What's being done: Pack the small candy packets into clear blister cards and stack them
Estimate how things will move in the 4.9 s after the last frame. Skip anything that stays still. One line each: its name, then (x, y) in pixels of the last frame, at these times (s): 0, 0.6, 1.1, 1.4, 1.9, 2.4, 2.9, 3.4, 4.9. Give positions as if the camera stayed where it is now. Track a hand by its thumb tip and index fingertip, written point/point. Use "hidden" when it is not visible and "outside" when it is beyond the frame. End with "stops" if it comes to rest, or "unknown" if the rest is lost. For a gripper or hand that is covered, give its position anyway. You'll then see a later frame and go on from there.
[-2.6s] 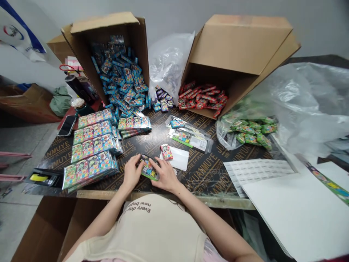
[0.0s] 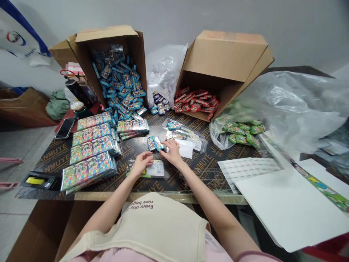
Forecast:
clear blister card sleeve with green header: (148, 169) (148, 169) (148, 169) (148, 169) (148, 165) (150, 162) (154, 167) (151, 159) (144, 163)
pair of blue candy packets: (155, 143) (150, 149) (159, 157) (162, 158) (171, 163) (165, 160) (152, 162) hidden hidden
left hand: (155, 156)/(153, 154) (149, 154)/(146, 150) (154, 153)/(157, 161) (154, 154)/(158, 159) (156, 176)/(158, 152) (156, 171)/(154, 145) (161, 176)/(131, 147) (156, 167)/(159, 148) (157, 144)/(154, 149)
right hand: (161, 151)/(160, 144) (153, 144)/(149, 142) (159, 166)/(161, 146) (163, 165)/(165, 148) (170, 172)/(171, 157) (164, 171)/(169, 152) (167, 181)/(169, 154) (175, 159)/(172, 151) (158, 160)/(158, 140)

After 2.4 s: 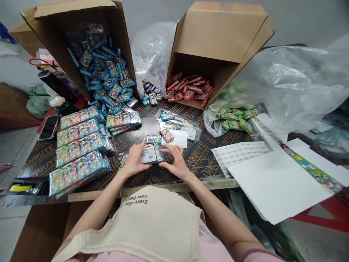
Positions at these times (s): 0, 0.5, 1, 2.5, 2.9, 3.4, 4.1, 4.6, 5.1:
clear blister card sleeve with green header: (143, 156) (146, 162) (144, 153) (136, 158) (141, 159) (143, 155) (141, 163) stops
pair of blue candy packets: (159, 153) (144, 157) hidden hidden hidden hidden hidden hidden hidden
single blue candy packet: (153, 139) (153, 139) (153, 139) (153, 139) (153, 139) (153, 139) (153, 139) (152, 131) (151, 129)
pair of purple candy packets: hidden hidden hidden (149, 145) (165, 149) (157, 152) hidden hidden hidden
left hand: (150, 164)/(146, 138) (154, 171)/(119, 144) (150, 160)/(151, 141) (149, 136)/(147, 142) (150, 167)/(149, 148) (146, 165)/(144, 141) (156, 162)/(156, 149) (153, 143)/(152, 136) (149, 134)/(149, 132)
right hand: (158, 164)/(162, 144) (160, 175)/(161, 148) (169, 151)/(165, 143) (151, 154)/(150, 133) (166, 158)/(166, 140) (160, 163)/(162, 143) (165, 131)/(167, 122) (187, 99)/(189, 88) (174, 111)/(172, 110)

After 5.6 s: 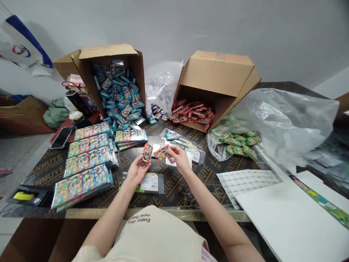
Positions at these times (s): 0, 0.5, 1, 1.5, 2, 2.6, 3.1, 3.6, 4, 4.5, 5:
clear blister card sleeve with green header: (143, 182) (143, 182) (143, 182) (143, 182) (143, 182) (143, 182) (147, 180) (146, 172) (143, 176) (148, 181) (147, 180)
pair of red candy packets: (154, 153) (157, 163) (153, 160) (150, 173) (160, 170) (168, 167) (165, 181) (153, 168) (154, 187) hidden hidden
left hand: (143, 156)/(147, 155) (151, 165)/(158, 166) (148, 160)/(147, 159) (151, 162)/(149, 155) (159, 170)/(157, 164) (155, 178)/(154, 166) (152, 191)/(150, 162) (153, 182)/(151, 166) unknown
right hand: (167, 149)/(166, 147) (155, 173)/(160, 153) (158, 180)/(161, 172) (155, 187)/(155, 170) (158, 180)/(157, 160) (165, 178)/(168, 159) (162, 195)/(163, 169) (165, 189)/(173, 165) (162, 194)/(158, 185) (181, 149)/(183, 144) (222, 140)/(228, 135)

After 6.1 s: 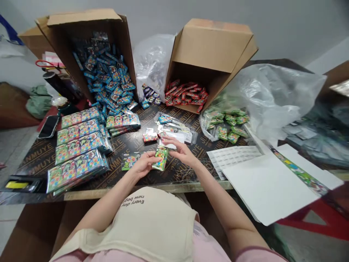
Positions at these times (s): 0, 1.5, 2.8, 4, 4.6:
clear blister card sleeve with green header: (137, 160) (156, 163) (156, 164) (161, 165) (148, 163)
pair of green candy packets: (160, 158) (154, 147) (156, 150) (162, 179) hidden
left hand: (162, 159)/(163, 156) (148, 147)/(154, 151) (152, 150)/(151, 152) (148, 199)/(157, 197) (144, 151)/(147, 151)
right hand: (168, 155)/(162, 144) (159, 143)/(164, 137) (159, 148)/(160, 149) (168, 156)/(160, 148) (181, 140)/(179, 137)

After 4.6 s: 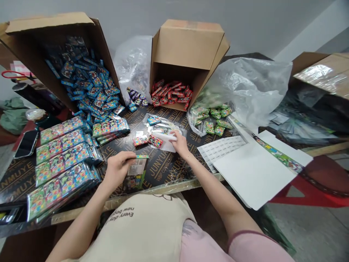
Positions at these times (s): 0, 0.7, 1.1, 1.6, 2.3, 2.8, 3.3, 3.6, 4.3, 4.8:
small white label sheet: (165, 141) (151, 146) (150, 149) (150, 149) (153, 146) (150, 154) (154, 171) (150, 172) stops
left hand: (133, 158)/(136, 157) (143, 150)/(136, 142) (137, 148)/(135, 154) (143, 155)/(137, 141) (144, 156)/(143, 149) (143, 155)/(143, 154) (150, 161)/(148, 163) (148, 163)/(146, 166) (150, 161)/(148, 166) (152, 163)/(151, 167)
right hand: (171, 140)/(169, 137) (162, 160)/(163, 143) (162, 155)/(159, 148) (161, 156)/(159, 150) (163, 154)/(162, 149) (163, 152)/(164, 154) (161, 159)/(165, 159) (159, 161)/(157, 160) (156, 160)/(151, 145) (155, 162)/(151, 145)

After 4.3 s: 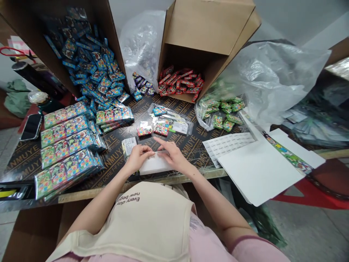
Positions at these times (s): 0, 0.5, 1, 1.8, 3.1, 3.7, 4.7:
clear blister card sleeve with green header: (131, 153) (131, 153) (131, 153) (132, 156) (132, 162) (130, 164) (136, 151)
small white label sheet: (156, 163) (156, 162) (155, 156) (169, 153) (160, 156) stops
left hand: (155, 151)/(152, 156) (157, 153)/(155, 157) (152, 150)/(150, 152) (156, 155)/(158, 144) (131, 145)/(133, 143) (133, 145)/(131, 146) (135, 149)/(126, 132)
right hand: (161, 151)/(157, 136) (160, 153)/(157, 136) (164, 150)/(161, 139) (172, 143)/(174, 125) (129, 138)/(126, 117) (128, 142)/(125, 123) (143, 144)/(145, 117)

